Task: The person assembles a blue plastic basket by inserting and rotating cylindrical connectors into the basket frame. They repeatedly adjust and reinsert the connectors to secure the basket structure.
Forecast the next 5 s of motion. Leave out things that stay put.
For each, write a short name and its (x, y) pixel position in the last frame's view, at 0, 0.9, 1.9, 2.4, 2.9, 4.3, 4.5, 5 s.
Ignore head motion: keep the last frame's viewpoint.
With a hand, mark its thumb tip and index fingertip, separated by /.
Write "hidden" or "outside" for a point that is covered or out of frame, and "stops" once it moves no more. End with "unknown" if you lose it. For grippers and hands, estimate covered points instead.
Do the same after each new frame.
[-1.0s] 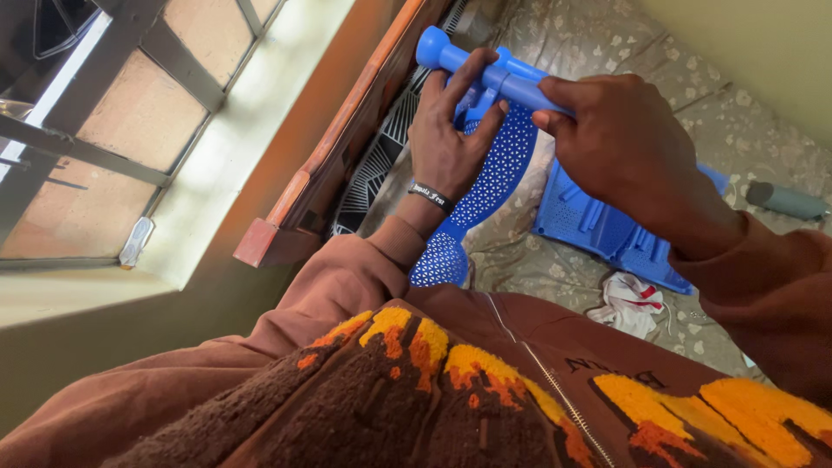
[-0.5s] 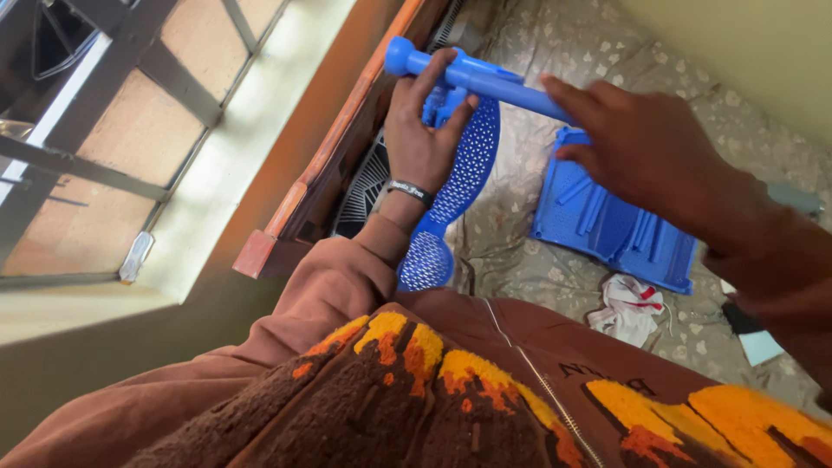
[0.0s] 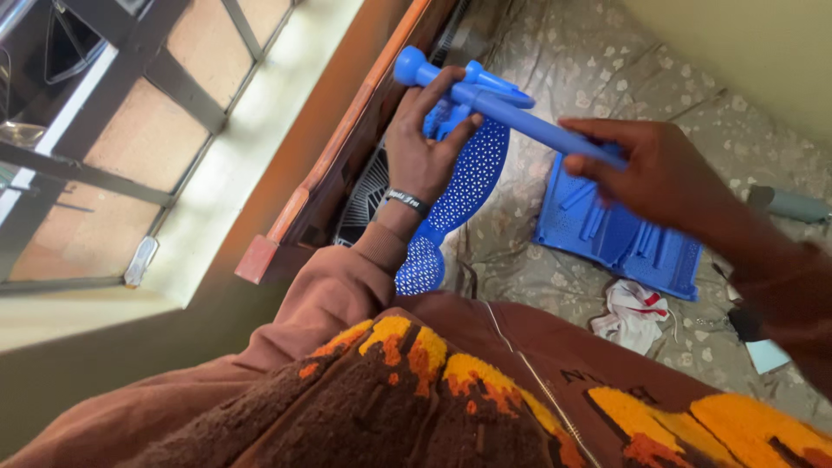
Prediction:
blue perforated plastic basket: (455, 189) (457, 193) (458, 191) (461, 193) (465, 211) (464, 197) (469, 192) (459, 195)
long blue plastic tube: (546, 133) (553, 147) (561, 132) (574, 141) (571, 125) (580, 124) (595, 111) (598, 131)
left hand: (475, 114)/(455, 66) (476, 116)/(461, 70) (491, 112)/(475, 64) (500, 130)/(486, 71) (516, 136)/(509, 67) (496, 127)/(471, 63) (491, 115)/(462, 56) (494, 113)/(466, 57)
right hand: (578, 168)/(566, 133) (587, 170)/(574, 144) (581, 167)/(571, 119) (601, 158)/(576, 139) (545, 133)/(556, 117) (634, 109)/(626, 86) (771, 51)/(741, 29) (676, 80)/(719, 24)

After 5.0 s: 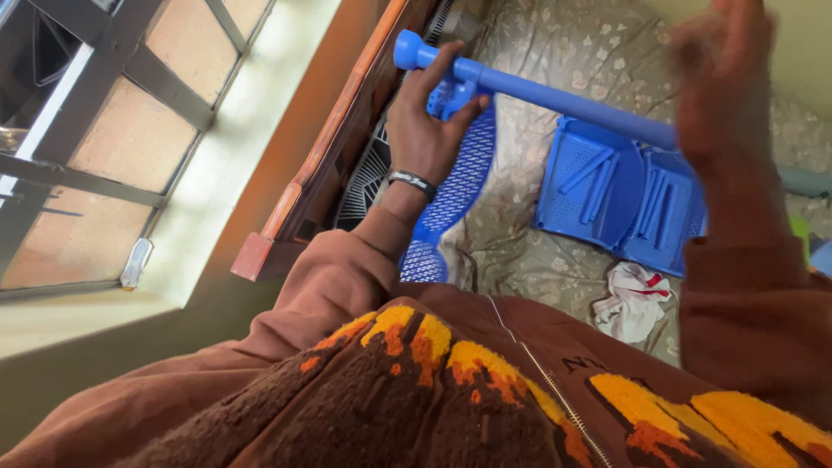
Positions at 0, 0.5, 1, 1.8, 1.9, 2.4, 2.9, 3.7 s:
blue perforated plastic basket: (452, 185) (452, 186) (453, 179) (464, 153) (472, 152) (484, 152) (468, 154) (462, 151)
long blue plastic tube: (591, 112) (576, 100) (583, 106) (609, 67) (615, 40) (650, 25) (613, 23) (597, 22)
left hand: (484, 99)/(453, 41) (481, 96)/(450, 40) (480, 100)/(406, 30) (469, 63)/(439, 36) (467, 63)/(442, 41) (456, 28)/(445, 52) (452, 30)/(441, 62) (435, 60)/(393, 38)
right hand: (670, 54)/outside (574, 119)/(589, 98) (606, 117)/(608, 132) (510, 75)/(486, 78) (518, 66)/(485, 69) (524, 62)/(497, 84) (503, 66)/(484, 85) (468, 85)/(469, 79)

